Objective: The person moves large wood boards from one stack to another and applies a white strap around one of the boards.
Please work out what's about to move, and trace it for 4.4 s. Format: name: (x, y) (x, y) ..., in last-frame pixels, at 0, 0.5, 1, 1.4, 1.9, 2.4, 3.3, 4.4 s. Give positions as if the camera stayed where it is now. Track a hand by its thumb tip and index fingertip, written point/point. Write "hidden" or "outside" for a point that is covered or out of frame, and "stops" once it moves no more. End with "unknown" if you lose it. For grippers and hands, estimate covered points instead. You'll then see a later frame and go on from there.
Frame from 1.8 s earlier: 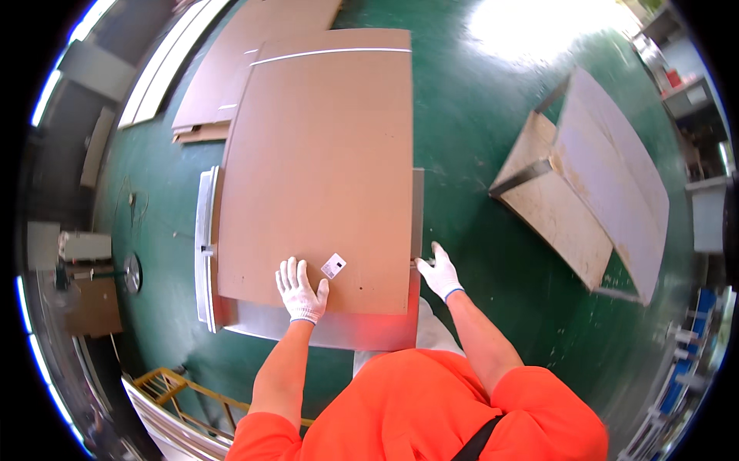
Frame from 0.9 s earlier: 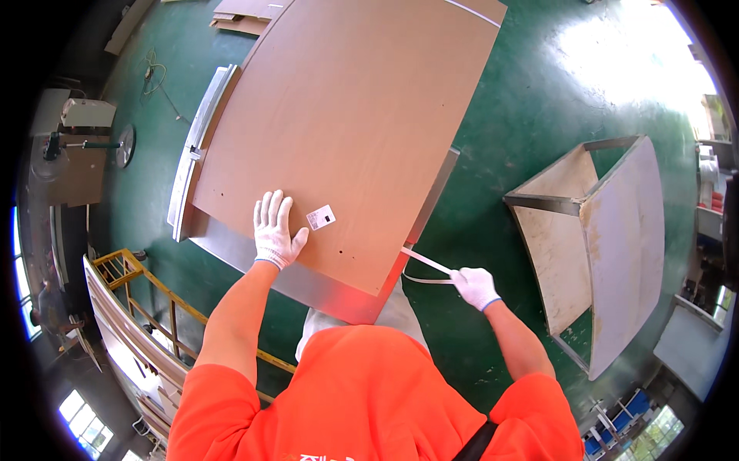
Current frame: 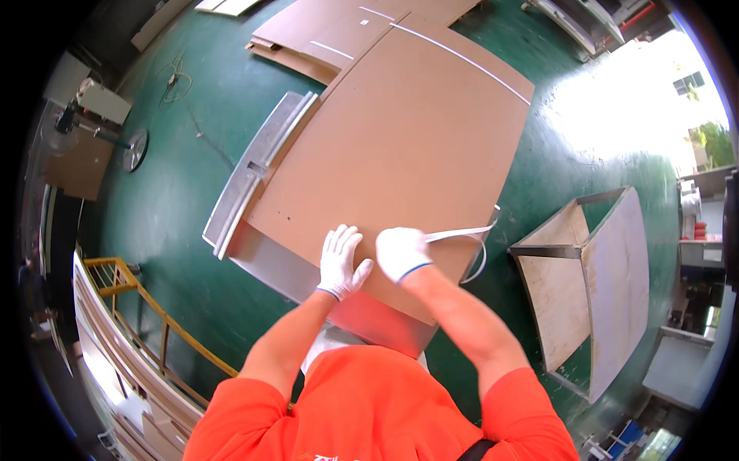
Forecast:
white plastic strap: (450, 234) (375, 246) (336, 225) (287, 193) (302, 196) (304, 197) (340, 227) (363, 233)
left hand: (370, 261)/(360, 234) (335, 245)/(338, 227) (268, 183)/(267, 182) (182, 123)/(186, 119) (211, 134)/(217, 126) (214, 138)/(219, 128) (263, 195)/(261, 173) (359, 238)/(330, 233)
right hand: (388, 251)/(394, 252) (349, 253)/(343, 236) (360, 245)/(359, 225) (367, 239)/(376, 223) (370, 242)/(379, 224) (369, 243)/(377, 225) (353, 243)/(371, 226) (418, 335)/(422, 312)

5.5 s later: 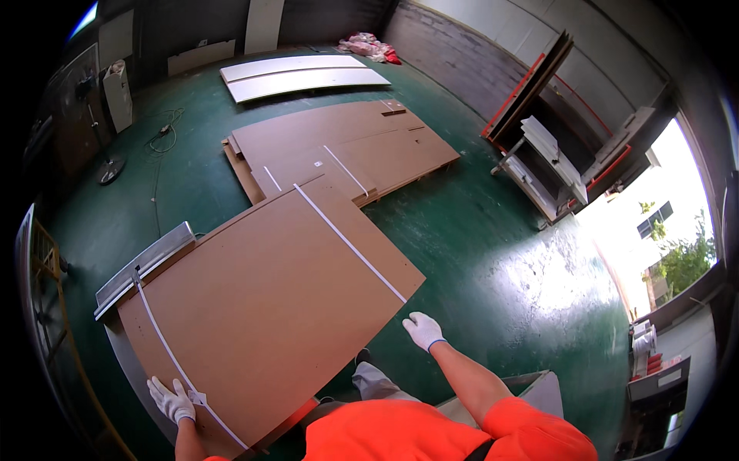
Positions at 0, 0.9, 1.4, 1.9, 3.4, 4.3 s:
bundle of brown wood boards: (263, 305) (268, 313) (312, 262) (358, 189) (426, 171) (395, 154)
white plastic strap: (179, 369) (175, 373) (215, 310) (284, 209) (391, 166) (368, 163)
left hand: (173, 384)/(152, 378) (156, 405)/(172, 424) (179, 349)/(187, 375) (233, 222)/(233, 253) (367, 178)/(363, 190) (415, 186)/(414, 191)
right hand: (404, 321)/(411, 316) (357, 229)/(370, 242) (396, 205)/(402, 221) (436, 166)/(438, 181) (461, 163)/(469, 169) (450, 171)/(454, 177)

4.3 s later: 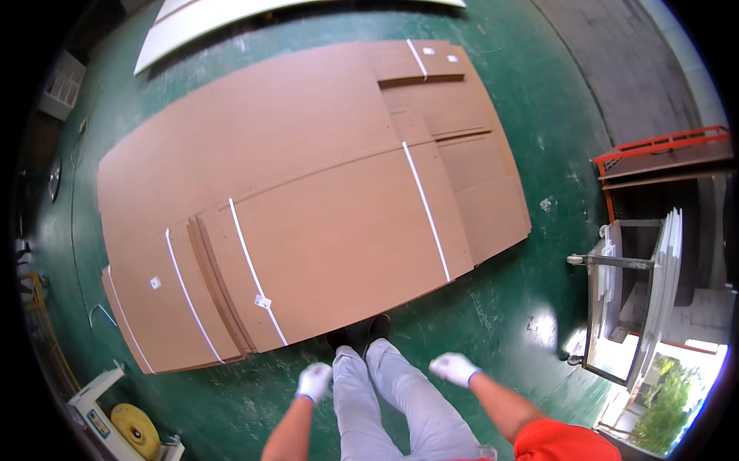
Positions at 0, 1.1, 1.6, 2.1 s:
right hand: (432, 365)/(435, 371) (495, 430)/(490, 418) (481, 452)/(476, 440) (514, 433)/(511, 417)

